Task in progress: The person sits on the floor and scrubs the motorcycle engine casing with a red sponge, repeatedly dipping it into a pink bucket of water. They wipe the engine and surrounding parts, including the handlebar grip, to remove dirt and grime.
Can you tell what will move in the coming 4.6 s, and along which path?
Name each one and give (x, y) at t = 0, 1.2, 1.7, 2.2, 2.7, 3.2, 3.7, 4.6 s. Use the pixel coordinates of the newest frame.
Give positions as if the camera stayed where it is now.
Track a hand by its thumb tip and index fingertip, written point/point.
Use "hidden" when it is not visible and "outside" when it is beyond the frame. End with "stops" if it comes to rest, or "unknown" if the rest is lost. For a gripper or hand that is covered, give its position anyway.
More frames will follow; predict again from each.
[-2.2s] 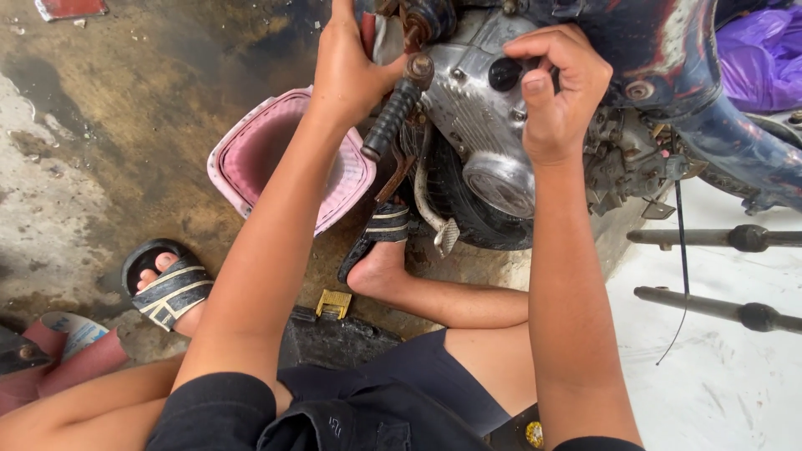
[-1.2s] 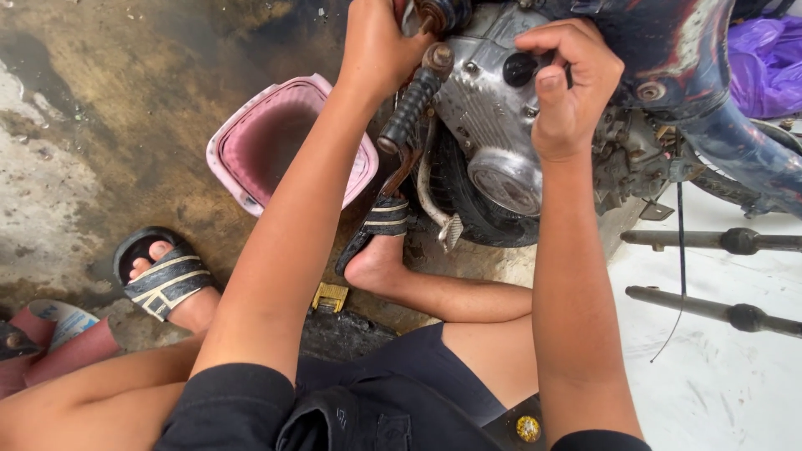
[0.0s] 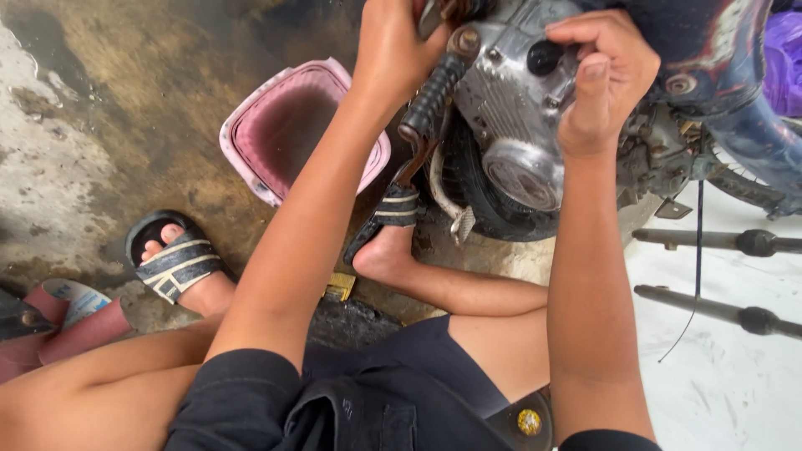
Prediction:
folded red sandpaper pad: (426, 15) hidden (388, 22) (414, 13) (415, 8) (404, 28) (409, 10) (411, 3)
right hand: (599, 69)/(546, 39) (599, 65)/(548, 43) (609, 43)/(549, 44) (603, 42)/(550, 46) (598, 50)/(545, 42) (601, 40)/(550, 41) (603, 36)/(552, 41) (593, 41)/(547, 38)

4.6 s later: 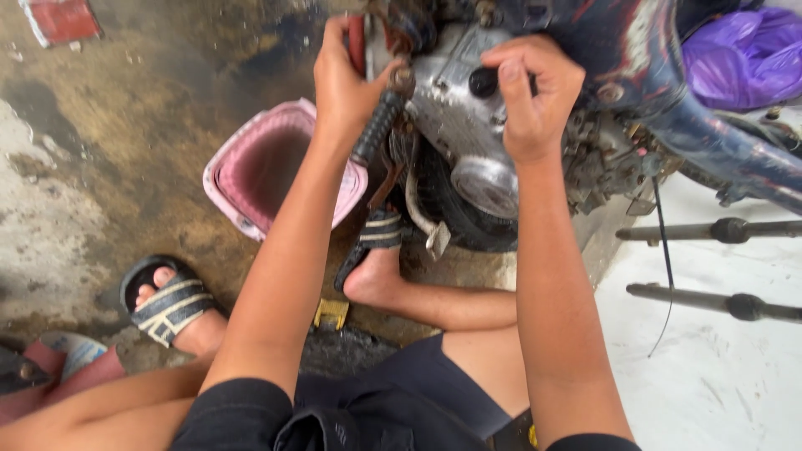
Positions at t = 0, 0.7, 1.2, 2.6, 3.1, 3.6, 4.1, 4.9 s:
folded red sandpaper pad: (365, 44) (344, 54) (365, 42) (364, 39) (351, 43) (368, 34) (360, 57) (370, 72)
left hand: (402, 61)/(359, 37) (379, 74)/(339, 38) (400, 66)/(355, 33) (398, 60)/(355, 32) (385, 68)/(351, 27) (404, 56)/(370, 26) (379, 57)/(366, 82) (376, 80)/(383, 96)
right hand: (510, 65)/(480, 64) (516, 63)/(483, 65) (518, 65)/(484, 66) (519, 60)/(484, 64) (521, 56)/(487, 65) (516, 57)/(484, 64) (518, 54)/(484, 68) (517, 49)/(486, 63)

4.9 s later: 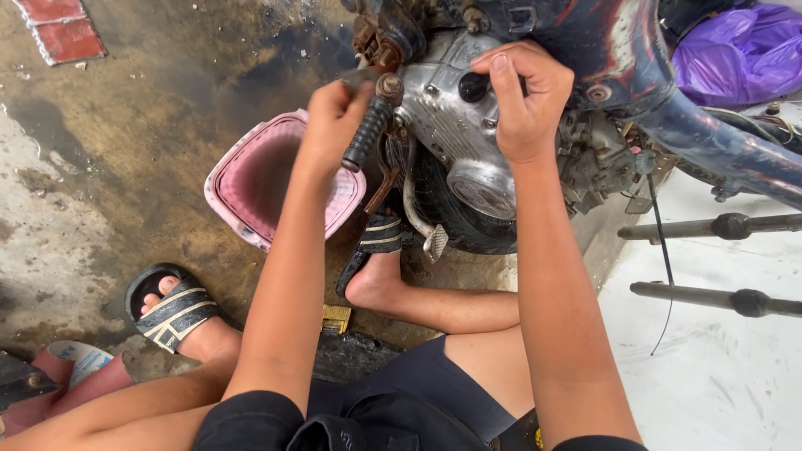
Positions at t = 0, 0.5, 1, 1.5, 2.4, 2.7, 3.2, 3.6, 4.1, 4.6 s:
folded red sandpaper pad: (361, 79) (360, 77) (373, 80) (379, 78) (378, 80) (368, 86) (361, 91) (367, 81) (373, 69) (378, 69)
left hand: (367, 86)/(374, 102) (374, 80)/(346, 77) (382, 89)/(386, 82) (374, 108)/(387, 75) (378, 107)/(370, 68) (337, 62)/(393, 72) (323, 68)/(384, 73) (392, 107)/(382, 62) (342, 75)/(399, 64) (355, 93)/(364, 77)
right hand: (500, 52)/(472, 67) (497, 54)/(469, 68) (495, 54)/(470, 70) (496, 55)/(468, 70) (490, 66)/(463, 79) (493, 57)/(465, 74) (326, 221)/(311, 222) (303, 184)/(303, 192) (354, 230)/(373, 268) (473, 29)/(480, 73)

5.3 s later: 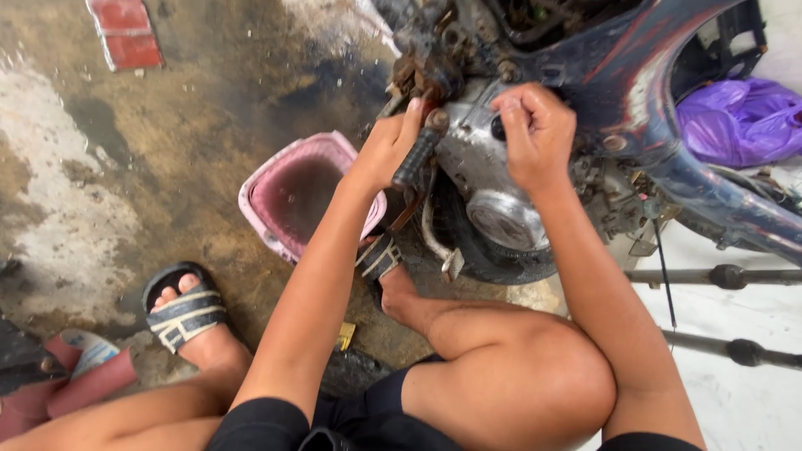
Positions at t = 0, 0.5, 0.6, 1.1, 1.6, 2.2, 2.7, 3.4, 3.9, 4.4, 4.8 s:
folded red sandpaper pad: (429, 103) (421, 99) hidden hidden hidden (425, 98) hidden hidden (367, 131) (416, 110) (413, 123)
left hand: (418, 104)/(430, 147) (408, 89)/(412, 149) (408, 93)/(424, 118) (423, 93)/(430, 96) (423, 93)/(423, 95) (422, 86)/(433, 111) (416, 112)/(424, 115) (376, 163)/(382, 177) (365, 126)/(377, 131) (409, 120)/(433, 133) (402, 120)/(422, 128)
right hand: (510, 93)/(493, 105) (504, 102)/(494, 110) (505, 101)/(496, 108) (500, 100)/(496, 112) (496, 106)/(494, 117) (496, 103)/(494, 114) (499, 104)/(496, 114) (518, 107)/(514, 114) (514, 105)/(514, 114) (503, 106)/(500, 110) (495, 100)/(496, 105)

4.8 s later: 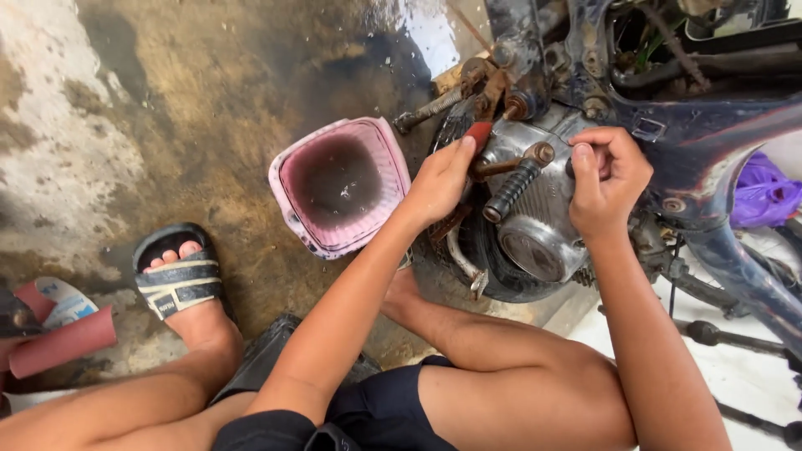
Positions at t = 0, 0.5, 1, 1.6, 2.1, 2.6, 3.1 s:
folded red sandpaper pad: (477, 135) (484, 133) hidden hidden (408, 128) (476, 142) (470, 182)
left hand: (474, 133)/(479, 140) (477, 133)/(489, 127) (479, 136)/(474, 160) (387, 120)/(379, 153) (417, 139)/(416, 124) (475, 140)/(479, 146) (472, 145)/(458, 172)

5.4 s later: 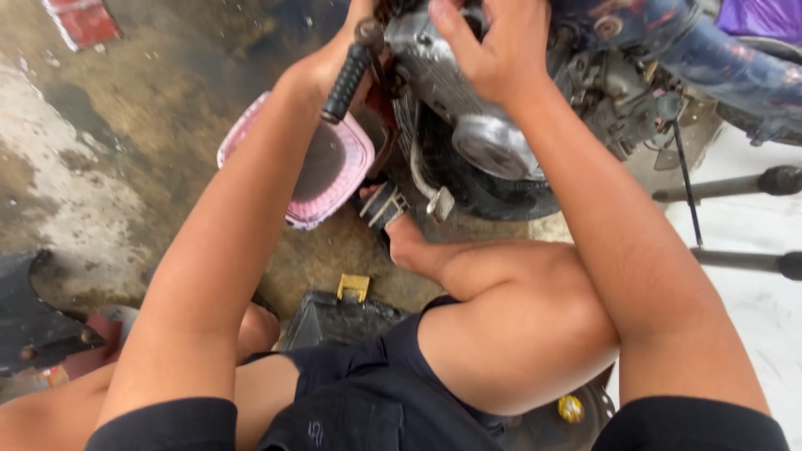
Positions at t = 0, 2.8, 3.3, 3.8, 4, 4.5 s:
left hand: outside/(403, 3) (336, 12)/(354, 78) (321, 9)/(393, 54) (319, 8)/(393, 64) (322, 8)/(349, 13) outside/(373, 11)

